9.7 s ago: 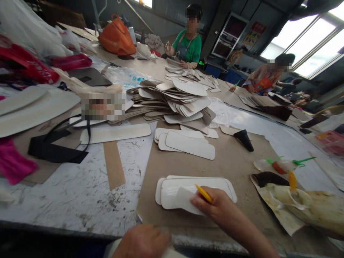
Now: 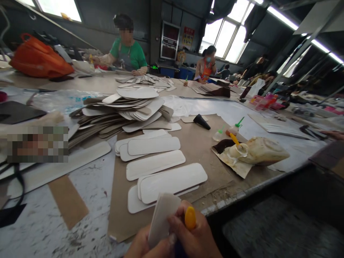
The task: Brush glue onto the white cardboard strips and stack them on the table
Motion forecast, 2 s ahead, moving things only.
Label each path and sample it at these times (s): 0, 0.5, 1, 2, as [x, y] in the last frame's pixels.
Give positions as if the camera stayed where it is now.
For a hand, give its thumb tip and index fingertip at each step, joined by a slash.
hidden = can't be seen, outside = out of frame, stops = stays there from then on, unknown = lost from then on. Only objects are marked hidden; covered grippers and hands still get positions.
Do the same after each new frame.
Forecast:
yellow-handled glue brush: [190, 221] [195, 211] [177, 176] [155, 178]
bunch of thin white strips: [162, 219] [158, 216] [158, 242] [153, 222]
thin translucent white strip: hidden [182, 197] [168, 187] [173, 187]
right hand: [171, 216]/[174, 226] [177, 200]/[178, 215] [167, 184]/[176, 189] [154, 187]/[161, 185]

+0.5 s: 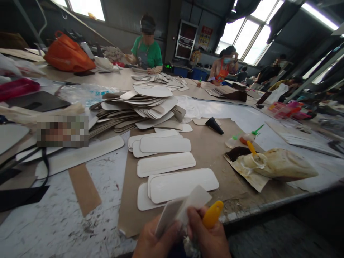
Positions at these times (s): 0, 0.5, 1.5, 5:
yellow-handled glue brush: [207, 221] [189, 180] [165, 179] [245, 186]
bunch of thin white strips: [168, 219] [167, 246] [162, 224] [128, 192]
thin translucent white strip: [193, 204] [180, 191] [184, 192] [185, 184]
left hand: [179, 223]/[184, 228] [158, 231]/[159, 241] [147, 209]/[156, 209] [147, 181]/[145, 184]
right hand: [189, 206]/[188, 222] [178, 186]/[187, 194] [164, 187]/[170, 186] [225, 175]/[229, 185]

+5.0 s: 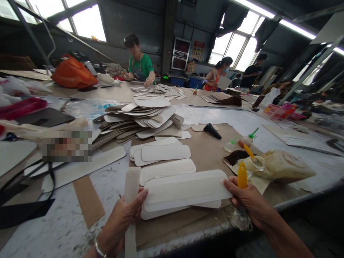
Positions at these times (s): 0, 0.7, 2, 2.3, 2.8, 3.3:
yellow-handled glue brush: [242, 188] [220, 187] [227, 183] [242, 185] [176, 199] [198, 200]
bunch of thin white strips: [131, 201] [127, 197] [144, 191] [138, 206] [137, 205] [140, 207]
rounded white cardboard strip: [185, 190] [172, 196] [168, 170] stops
rounded white cardboard strip: [177, 209] hidden [184, 199] [180, 205] stops
thin translucent white strip: [185, 190] [172, 196] [168, 170] stops
left hand: [149, 188]/[147, 192] [144, 192]/[148, 195] [156, 195]/[145, 213] [152, 206]/[143, 229] [149, 205]/[142, 230] [146, 209]/[141, 232]
right hand: [222, 179]/[228, 188] [207, 178]/[212, 188] [216, 184]/[222, 195] [226, 178]/[222, 177] [165, 194]/[169, 199] [187, 196]/[189, 199]

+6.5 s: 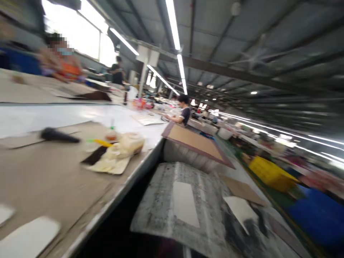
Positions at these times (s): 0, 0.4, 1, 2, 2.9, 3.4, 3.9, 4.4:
yellow-handled glue brush: hidden [53, 228] outside hidden [41, 222] [34, 229] [48, 207] [28, 222]
rounded white cardboard strip: [27, 240] [27, 240] [27, 240] [27, 240] [27, 240] [27, 240] outside outside

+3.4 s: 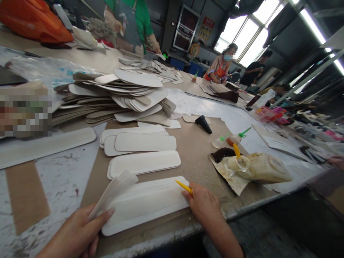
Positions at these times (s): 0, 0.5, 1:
yellow-handled glue brush: [186, 188] [202, 187] [207, 202]
bunch of thin white strips: [113, 195] [101, 196] [68, 206]
rounded white cardboard strip: [146, 206] [148, 207] [137, 209]
left hand: [118, 209]/[105, 224] [113, 205]/[90, 237] [88, 208]/[69, 235]

